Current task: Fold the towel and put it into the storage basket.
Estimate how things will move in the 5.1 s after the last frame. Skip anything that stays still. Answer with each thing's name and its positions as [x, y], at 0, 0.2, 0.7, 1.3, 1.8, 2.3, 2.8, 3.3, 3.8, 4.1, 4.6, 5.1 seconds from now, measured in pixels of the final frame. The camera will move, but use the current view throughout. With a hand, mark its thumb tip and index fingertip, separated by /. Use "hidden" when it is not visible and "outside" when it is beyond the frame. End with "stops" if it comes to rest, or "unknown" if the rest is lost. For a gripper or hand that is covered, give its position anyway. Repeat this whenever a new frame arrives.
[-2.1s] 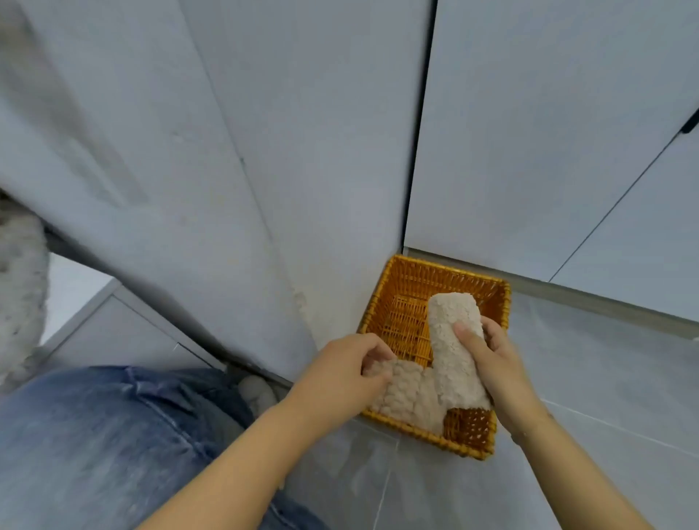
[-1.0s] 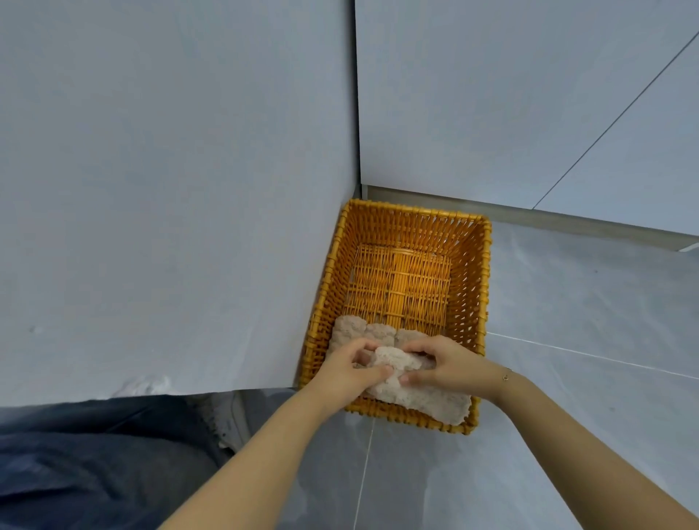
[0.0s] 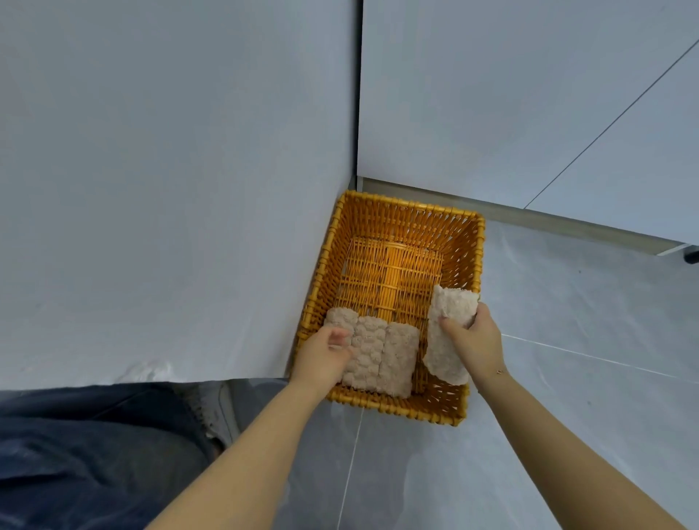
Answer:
beige textured towel: [450, 333] [450, 340] [422, 350] [422, 361] [426, 366] [427, 359] [427, 362] [426, 363] [426, 385] [426, 385] hidden hidden
left hand: [350, 345]/[349, 330] [343, 346]/[346, 329] [338, 347]/[344, 335] [346, 359]/[352, 350] [344, 369]/[349, 359] [345, 393]/[350, 379] [344, 393]/[348, 380] [353, 383]/[355, 369] [358, 409]/[371, 380] outside unknown
right hand: [442, 314]/[459, 300] [444, 323]/[465, 314] [421, 341]/[432, 321] [425, 345]/[436, 332] [428, 376]/[415, 319] [420, 386]/[412, 366] [420, 388]/[419, 323] [409, 388]/[417, 323] [407, 323]/[401, 285] [202, 468]/[160, 409] unknown

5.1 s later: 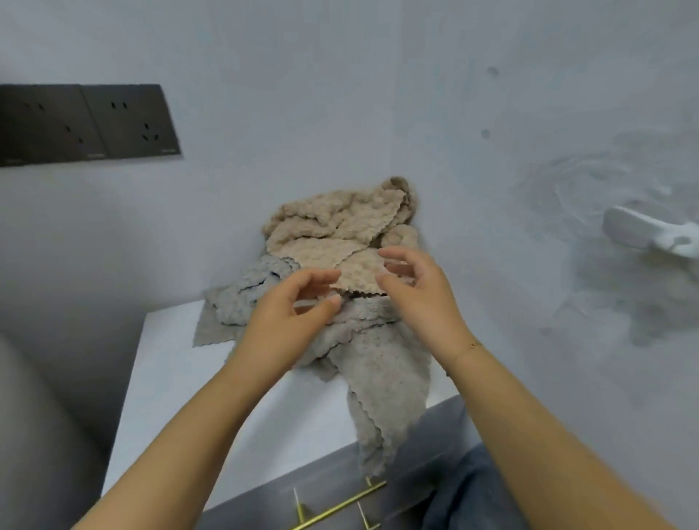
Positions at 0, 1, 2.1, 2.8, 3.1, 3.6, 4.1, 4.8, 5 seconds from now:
beige textured towel: [336, 213] [360, 204] [196, 196] [180, 390] [179, 461] [209, 420] [220, 411] [211, 411] [208, 404]
left hand: [340, 295]/[345, 272] [321, 222]/[322, 230] [53, 149]/[68, 158] [76, 481]/[102, 468] outside [126, 385]/[133, 392] [141, 381]/[133, 389] [114, 379]/[102, 383] [114, 363]/[106, 367]
right hand: [378, 272]/[375, 248] [378, 255]/[376, 222] [290, 130]/[295, 131] [291, 378]/[304, 390] [297, 460]/[343, 441] [290, 347]/[307, 357] [292, 347]/[304, 353] [295, 347]/[304, 352] [291, 349]/[303, 360]

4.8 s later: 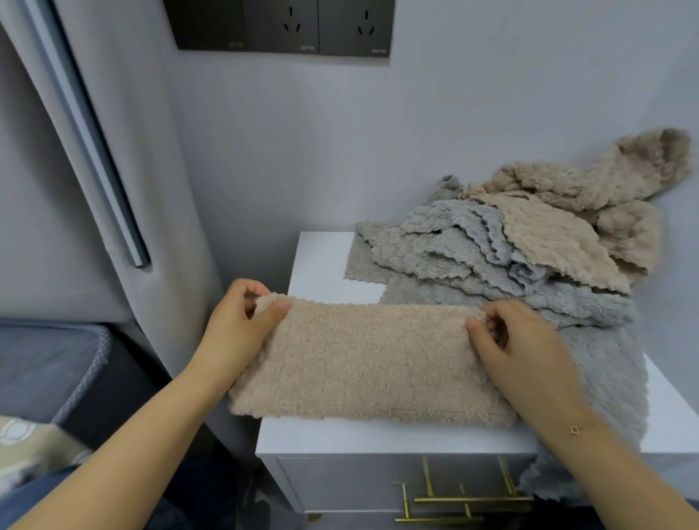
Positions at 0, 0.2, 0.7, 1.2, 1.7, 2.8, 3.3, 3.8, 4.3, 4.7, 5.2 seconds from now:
beige textured towel: [374, 361] [377, 355] [345, 332] [357, 323] [346, 328] [331, 345] [328, 334] [328, 326] [326, 327] [329, 325] [338, 337]
left hand: [286, 294]/[274, 294] [291, 279]/[282, 281] [349, 230]/[343, 217] [389, 431]/[384, 373] [358, 428]/[370, 377] [335, 466]/[344, 416] [321, 392]/[320, 393] [309, 355]/[297, 358] [296, 368]/[306, 361] [320, 405]/[314, 355] [323, 402]/[323, 371]
right hand: [469, 322]/[480, 331] [472, 324]/[486, 342] [411, 369]/[431, 394] [431, 369]/[451, 383] [415, 389]/[397, 374] [405, 409]/[376, 392] [387, 374]/[377, 366] [376, 347]/[393, 353] [383, 353]/[367, 346] [388, 380]/[367, 342] [395, 372]/[391, 375]

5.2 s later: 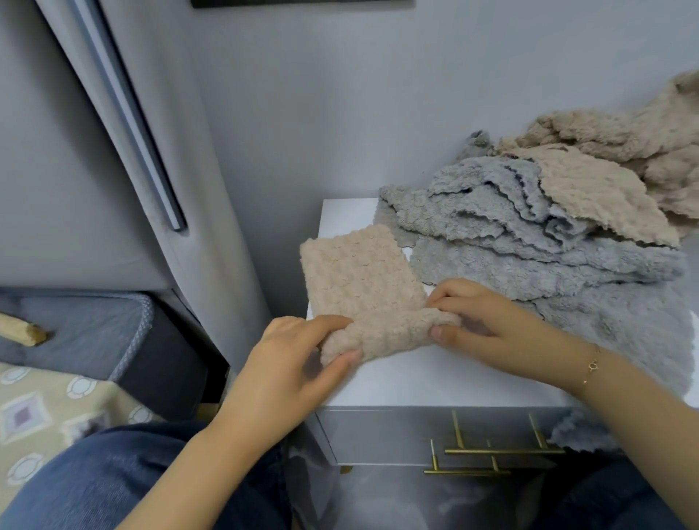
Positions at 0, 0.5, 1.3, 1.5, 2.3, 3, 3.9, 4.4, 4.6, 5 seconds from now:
beige textured towel: [369, 297] [371, 309] [371, 310] [371, 312] [373, 311] [371, 312] [368, 312] [376, 326] [372, 320] [368, 314]
left hand: [357, 357]/[355, 329] [343, 329]/[319, 352] [353, 324]/[320, 350] [348, 324]/[325, 336] [364, 370]/[352, 321] [338, 318]/[313, 351] [356, 356]/[343, 303] [353, 342]/[338, 342] [352, 314]/[324, 336] [346, 331]/[336, 325]
right hand: [427, 330]/[421, 334] [425, 316]/[451, 338] [404, 319]/[398, 316] [404, 322]/[409, 316] [417, 351]/[405, 317] [404, 307]/[451, 317] [394, 337]/[380, 301] [399, 300]/[396, 308] [389, 316]/[384, 289] [385, 319]/[374, 286]

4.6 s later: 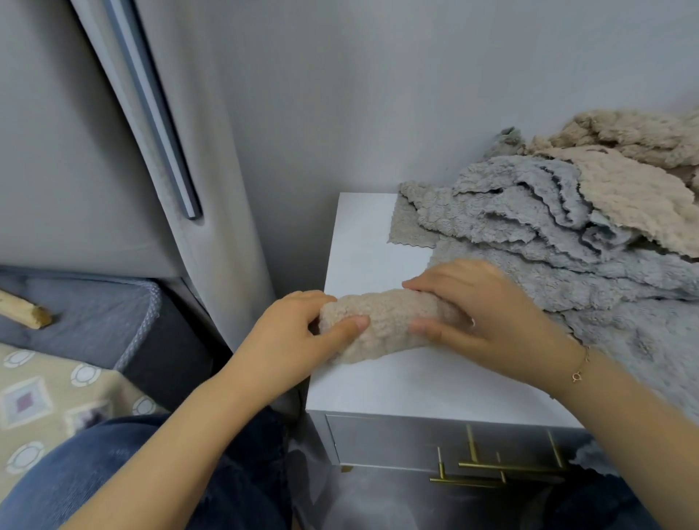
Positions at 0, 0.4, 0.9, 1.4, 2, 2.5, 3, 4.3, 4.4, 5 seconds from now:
beige textured towel: [391, 323] [386, 317] [372, 275] [462, 274] [689, 329] hidden hidden outside outside outside
left hand: [371, 316]/[339, 337] [363, 334]/[352, 326] [368, 300]/[362, 307] [461, 318]/[434, 298] [666, 364]/[646, 355] outside unknown
right hand: [410, 321]/[404, 290] [405, 323]/[393, 287] [440, 264]/[471, 226] [489, 234]/[472, 231] outside unknown

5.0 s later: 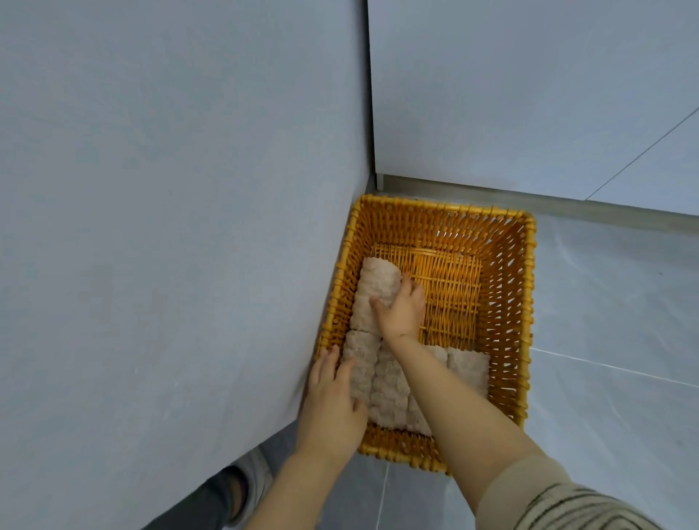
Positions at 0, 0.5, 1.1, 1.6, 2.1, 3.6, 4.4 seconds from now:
beige textured towel: [374, 295] [371, 292] [370, 294] [370, 297] [372, 329] hidden hidden
left hand: [359, 385]/[351, 339] [358, 386]/[354, 341] [358, 388]/[355, 346] [353, 389]/[360, 357] [377, 385]/[393, 352] unknown
right hand: [374, 295]/[404, 276] [359, 290]/[384, 287] [354, 301]/[373, 267] [352, 307]/[365, 269] [435, 305]/[413, 291] unknown

